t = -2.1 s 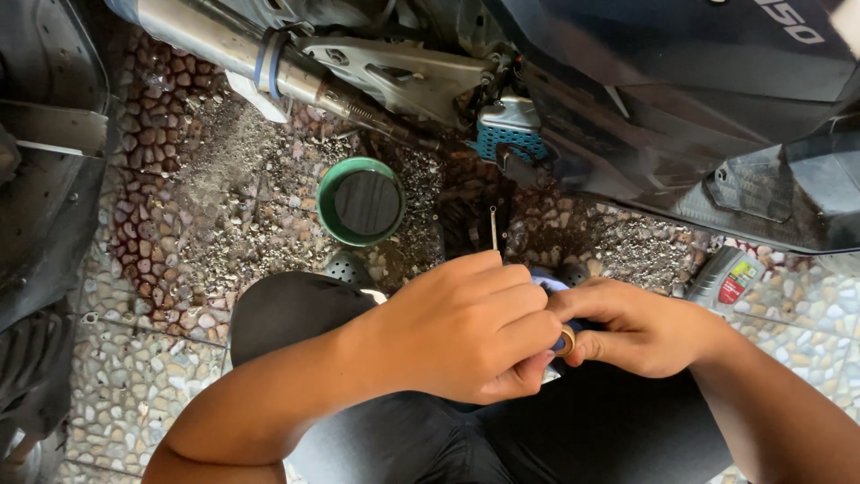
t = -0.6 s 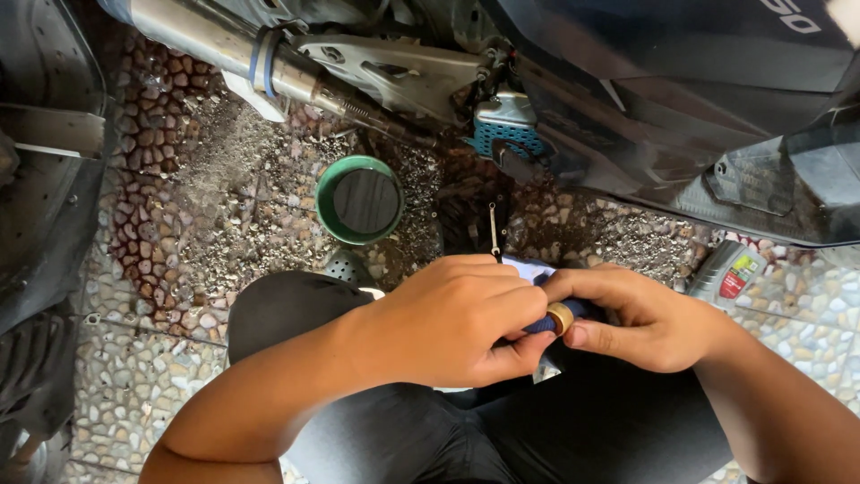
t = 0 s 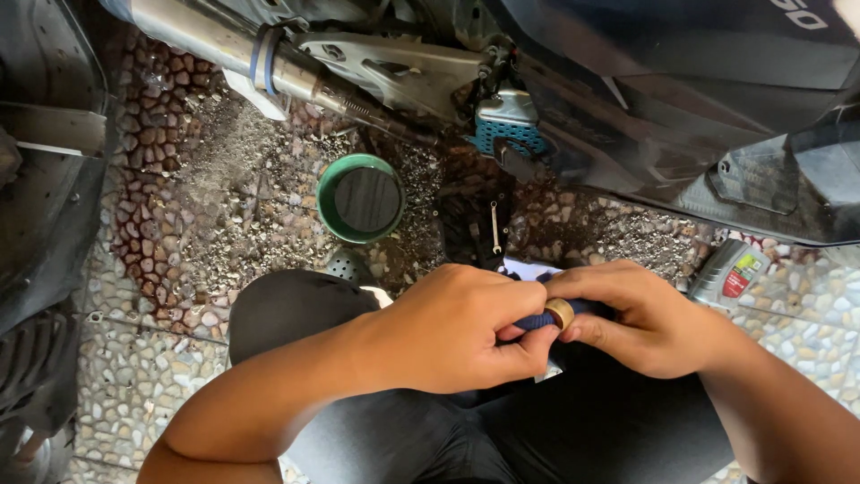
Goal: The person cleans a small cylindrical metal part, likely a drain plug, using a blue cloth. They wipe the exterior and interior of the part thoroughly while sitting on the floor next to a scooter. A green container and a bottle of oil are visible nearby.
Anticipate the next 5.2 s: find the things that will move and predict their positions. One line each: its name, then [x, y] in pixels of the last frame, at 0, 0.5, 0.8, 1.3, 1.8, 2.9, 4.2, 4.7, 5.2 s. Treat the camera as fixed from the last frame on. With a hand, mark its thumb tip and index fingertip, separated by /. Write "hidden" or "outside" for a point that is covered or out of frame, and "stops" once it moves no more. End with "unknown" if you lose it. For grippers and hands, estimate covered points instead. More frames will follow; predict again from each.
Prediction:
small brass-colored cylindrical part: [559, 313] [558, 314] [558, 310] [559, 306] [555, 304] [556, 303] [556, 305] [556, 309] [562, 272]
blue and white cloth: [540, 288] [565, 267] [566, 276] [578, 259] [568, 273] [568, 266] [572, 258] [576, 263] [576, 279]
left hand: [550, 346]/[516, 332] [550, 340]/[518, 331] [548, 335]/[515, 329] [550, 324]/[518, 327] [544, 321]/[519, 328] [546, 322]/[523, 330] [545, 315]/[536, 325] [545, 319]/[524, 330] [563, 318]/[549, 250]
right hand: [569, 333]/[546, 307] [567, 328]/[548, 292] [569, 328]/[553, 290] [566, 320]/[559, 279] [562, 322]/[555, 277] [560, 319]/[552, 274] [557, 323]/[563, 279] [556, 318]/[559, 285] [562, 293]/[579, 254]

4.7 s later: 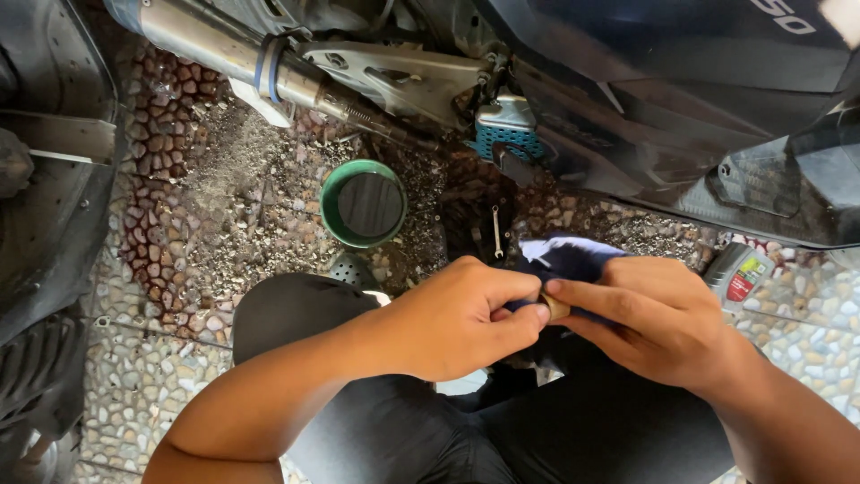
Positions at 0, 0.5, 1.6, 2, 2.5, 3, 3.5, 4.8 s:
small brass-colored cylindrical part: [555, 307] [561, 270] [518, 230] [514, 235] [519, 243] [519, 258] [522, 236] [524, 229]
blue and white cloth: [575, 261] [576, 277] [587, 272] [593, 265] [584, 267] [584, 249] [575, 247] [545, 259]
left hand: [544, 317]/[523, 328] [561, 315]/[548, 248] [516, 248]/[532, 215] [498, 239]/[528, 207] [502, 254]/[522, 218] [517, 291]/[501, 259] [512, 258]/[510, 226] [514, 223]/[516, 219]
right hand: [556, 316]/[558, 283] [562, 291]/[578, 252] [629, 260]/[649, 242] [618, 259]/[631, 242] [600, 267]/[606, 248] [625, 232]/[610, 208] [599, 231]/[578, 209] [531, 246]/[531, 211]

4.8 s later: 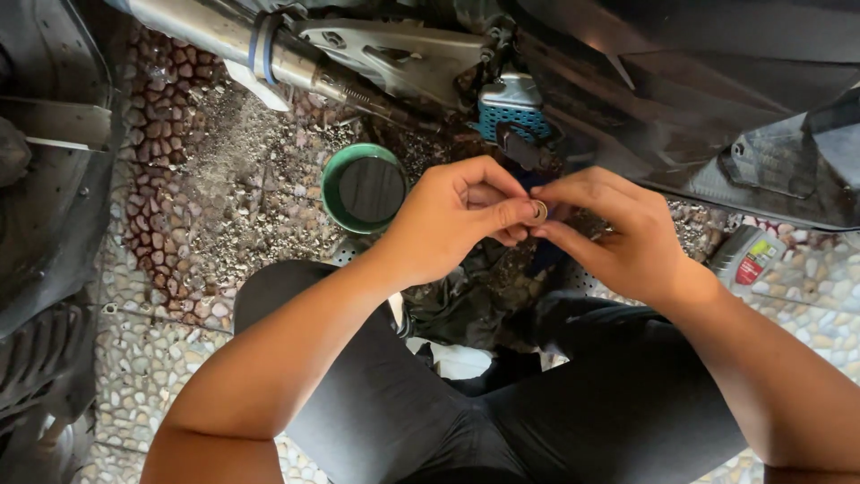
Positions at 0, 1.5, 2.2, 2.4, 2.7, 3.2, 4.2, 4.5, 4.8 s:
small brass-colored cylindrical part: [535, 212] [544, 211] [557, 211] [553, 206] [549, 193] [470, 147] hidden hidden hidden
left hand: [525, 205]/[526, 202] [542, 230]/[553, 199] [547, 216]/[555, 208] [536, 206]/[552, 204] [534, 192]/[547, 190] [406, 82]/[420, 98] [422, 84]/[427, 97] [422, 71]/[428, 81] [426, 77]/[432, 83]
right hand: [541, 230]/[542, 194] [555, 218]/[544, 196] [549, 224]/[564, 198] [546, 218]/[559, 189] [550, 206]/[559, 176] [476, 161]/[472, 150] [476, 204]/[483, 203] [482, 183]/[489, 180] [476, 179]/[484, 179]

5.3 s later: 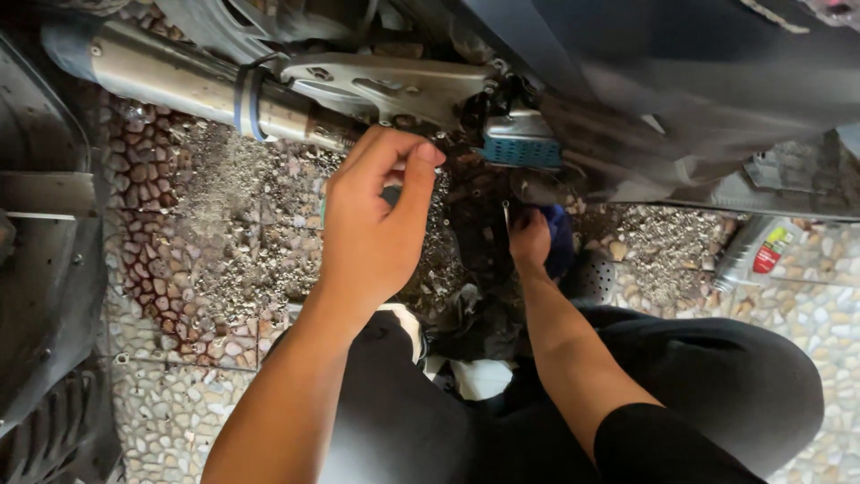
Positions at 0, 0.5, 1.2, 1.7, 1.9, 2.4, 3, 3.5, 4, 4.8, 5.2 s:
small brass-colored cylindrical part: hidden hidden hidden hidden hidden hidden hidden hidden hidden [597, 280] [584, 304]
left hand: [429, 148]/[437, 153] [429, 148]/[435, 153] [432, 150]/[437, 155] [437, 153]/[440, 154] [437, 153]/[443, 157] [444, 151]/[447, 156] [444, 168]/[446, 166] [444, 176]/[444, 175] [438, 187]/[441, 186] [581, 283]/[587, 264] [561, 312]/[557, 291]
right hand: [519, 217]/[527, 212] [521, 201]/[531, 196] [517, 197]/[519, 189] [513, 190]/[516, 177] [514, 185]/[515, 174] [483, 255]/[490, 245] [494, 256]/[494, 254] [491, 257]/[493, 254] [479, 256]/[490, 236] [589, 305]/[655, 291] [628, 314]/[653, 291]

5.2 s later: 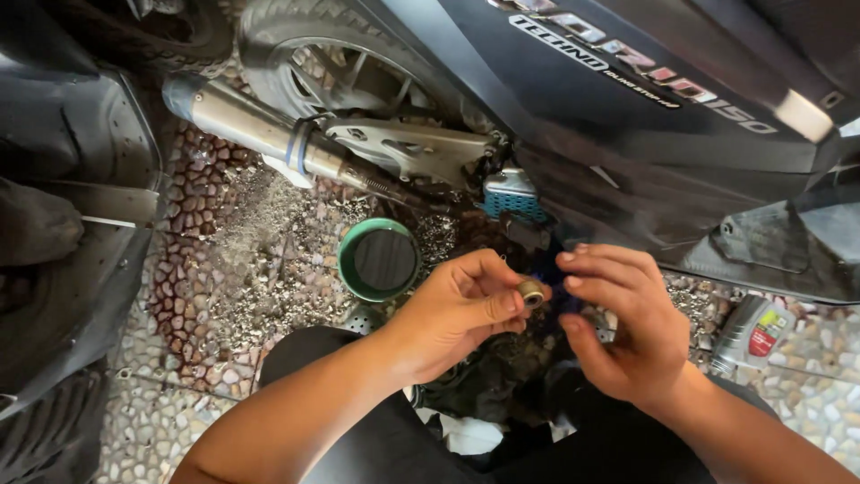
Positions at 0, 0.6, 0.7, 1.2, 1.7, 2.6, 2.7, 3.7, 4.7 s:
small brass-colored cylindrical part: [531, 294] [524, 296] [523, 294] [534, 301] [548, 304] [528, 296] [527, 295] [521, 284] [537, 287]
left hand: [512, 297]/[513, 285] [501, 300]/[499, 289] [498, 294]/[499, 289] [508, 298]/[511, 291] [523, 298]/[530, 282] [518, 306]/[525, 278] [516, 306]/[525, 280] [513, 293]/[530, 268] [523, 301]/[533, 270]
right hand: [566, 309]/[575, 279] [549, 315]/[563, 282] [542, 326]/[550, 300] [547, 318]/[559, 282] [545, 311]/[563, 285] [554, 290]/[558, 272] [569, 290]/[576, 266] [589, 304]/[578, 301] [541, 300]/[544, 268]

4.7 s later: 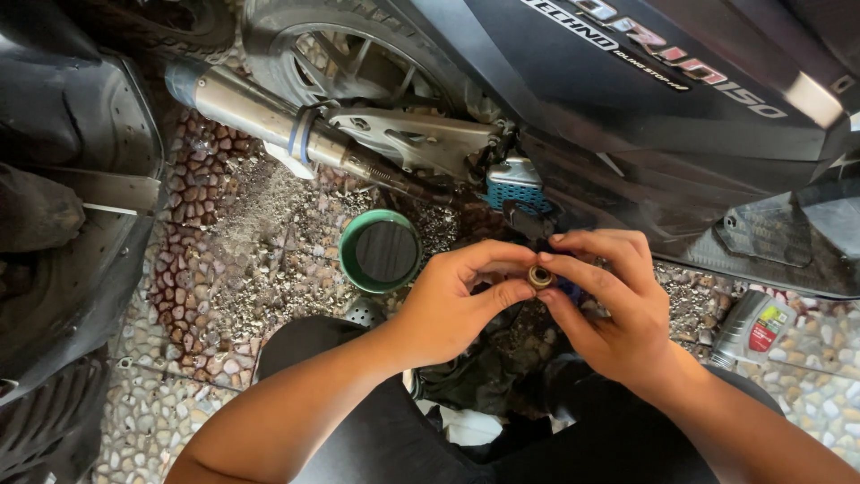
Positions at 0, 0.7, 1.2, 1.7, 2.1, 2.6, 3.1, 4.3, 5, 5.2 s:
small brass-colored cylindrical part: [542, 276] [537, 269] [509, 235] [422, 227] [371, 222] [359, 207] [359, 201] stops
left hand: [527, 290]/[537, 259] [523, 279]/[535, 251] [499, 248]/[509, 223] [421, 236]/[424, 225] [369, 227]/[369, 213] [353, 215]/[355, 199] [359, 207]/[360, 191] stops
right hand: [545, 289]/[548, 256] [536, 278]/[543, 253] [499, 258]/[511, 218] [429, 234]/[427, 220] [408, 251]/[405, 239] [402, 288]/[409, 252] [397, 277]/[408, 252] [403, 267]/[407, 242] [432, 277]/[418, 255] [436, 283]/[413, 257]

